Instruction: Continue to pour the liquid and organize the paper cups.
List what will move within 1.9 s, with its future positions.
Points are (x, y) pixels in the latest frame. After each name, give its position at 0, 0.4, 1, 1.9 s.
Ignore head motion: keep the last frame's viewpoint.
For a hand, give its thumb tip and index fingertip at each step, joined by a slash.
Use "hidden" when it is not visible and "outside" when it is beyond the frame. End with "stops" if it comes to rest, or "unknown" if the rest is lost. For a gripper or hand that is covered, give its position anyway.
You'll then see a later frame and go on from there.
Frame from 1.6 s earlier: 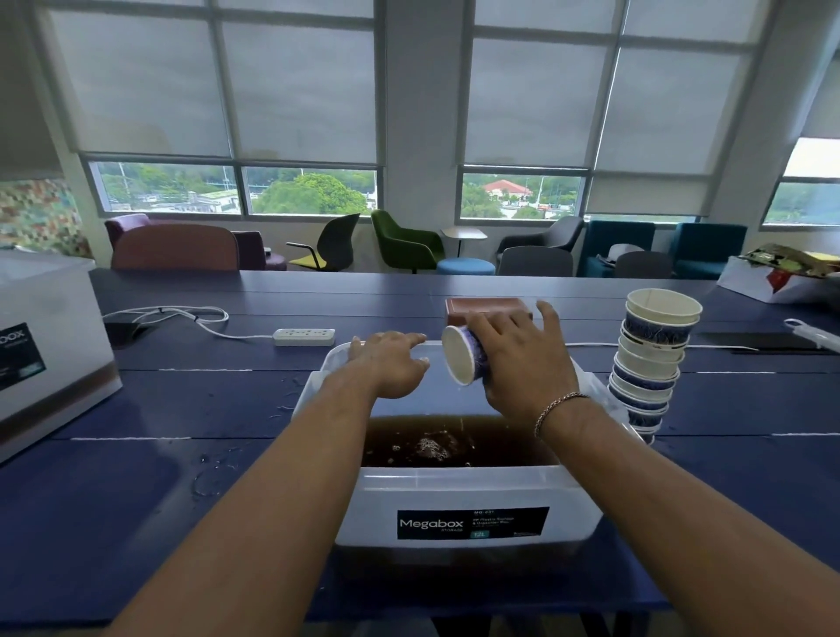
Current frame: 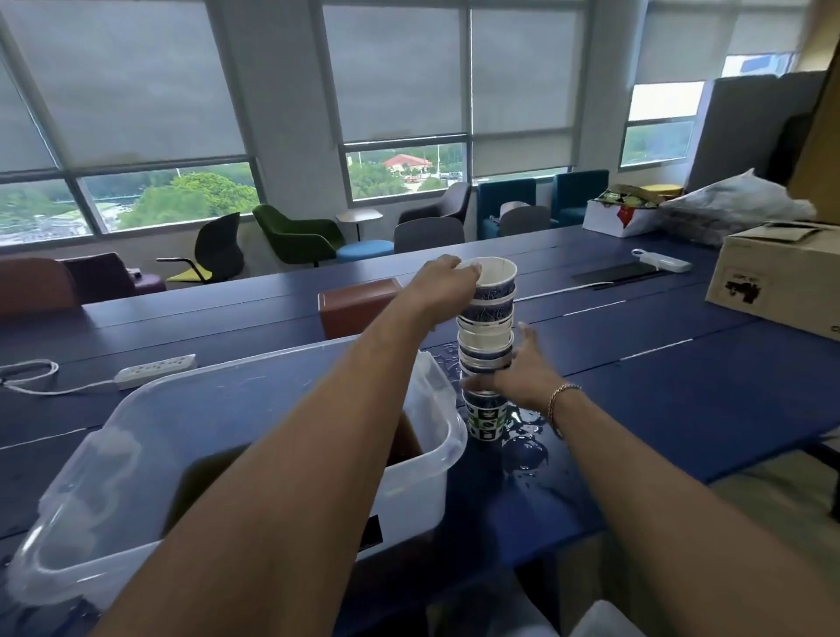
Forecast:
blue and white paper cup: (491, 280) (523, 283) outside (704, 630)
stack of paper cups: (486, 355) (510, 362) outside outside
left hand: (478, 257)/(467, 263) (514, 273)/(517, 293) outside (698, 625)/(686, 618)
right hand: (458, 391)/(507, 329) (477, 419)/(502, 395) (705, 510)/(740, 517) outside

